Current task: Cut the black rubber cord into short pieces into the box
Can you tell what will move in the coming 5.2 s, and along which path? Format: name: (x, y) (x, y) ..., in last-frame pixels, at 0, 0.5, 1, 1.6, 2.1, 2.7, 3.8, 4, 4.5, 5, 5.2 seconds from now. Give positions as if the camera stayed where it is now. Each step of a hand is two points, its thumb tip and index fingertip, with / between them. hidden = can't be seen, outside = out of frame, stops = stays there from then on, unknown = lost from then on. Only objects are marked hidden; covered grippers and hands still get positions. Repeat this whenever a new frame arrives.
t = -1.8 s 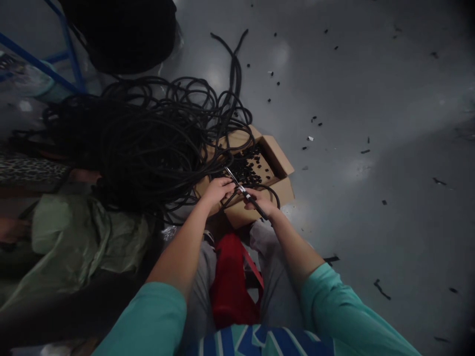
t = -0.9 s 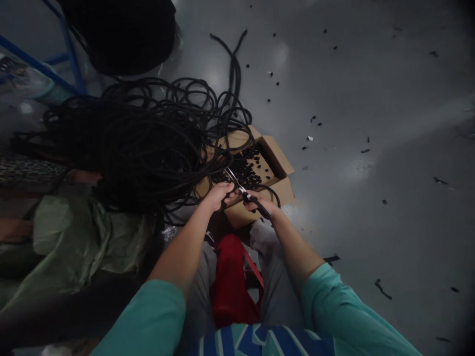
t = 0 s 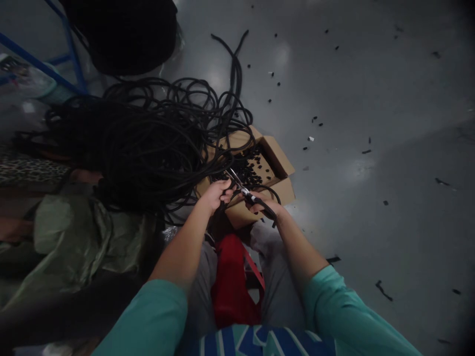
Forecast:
left hand: (234, 178)/(234, 189) (234, 178)/(234, 186) (234, 179)/(232, 181) (234, 180)/(230, 182) (235, 186)/(233, 185) (236, 185)/(233, 186) (238, 186)/(234, 189) (237, 185)/(232, 189) (234, 188)/(230, 184) stops

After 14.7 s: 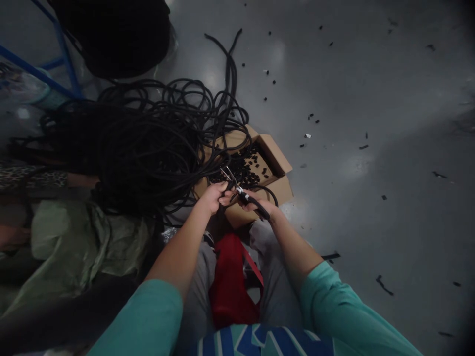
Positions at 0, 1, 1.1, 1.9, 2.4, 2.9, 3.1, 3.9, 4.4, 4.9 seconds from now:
black-handled scissors: (241, 192) (244, 191) (245, 193) (246, 195) (250, 196) (248, 197) (249, 199) (249, 196) stops
black rubber cord: (226, 191) (223, 192) (224, 192) (229, 198) (232, 197) stops
left hand: (232, 181)/(232, 189) (231, 181)/(229, 184) (232, 184)/(230, 183) (238, 189)/(238, 188) (239, 189)/(239, 187) (237, 189)/(237, 186) (237, 189)/(236, 193) (239, 188)/(239, 187) (239, 186)/(240, 188) (242, 183)/(239, 191)
right hand: (246, 207)/(233, 196) (247, 208)/(238, 197) (250, 209)/(240, 197) (251, 211)/(241, 196) (251, 213)/(244, 198) (250, 216)/(243, 204) (249, 216)/(241, 200) stops

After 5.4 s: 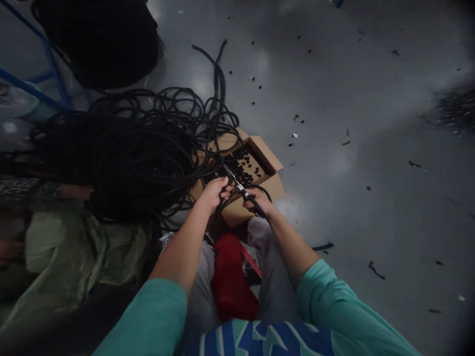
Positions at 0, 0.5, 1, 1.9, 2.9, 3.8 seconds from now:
left hand: (232, 175)/(233, 184) (234, 179)/(232, 190) (232, 178)/(232, 184) (229, 178)/(226, 176) (232, 183)/(231, 183) (232, 185)/(230, 183)

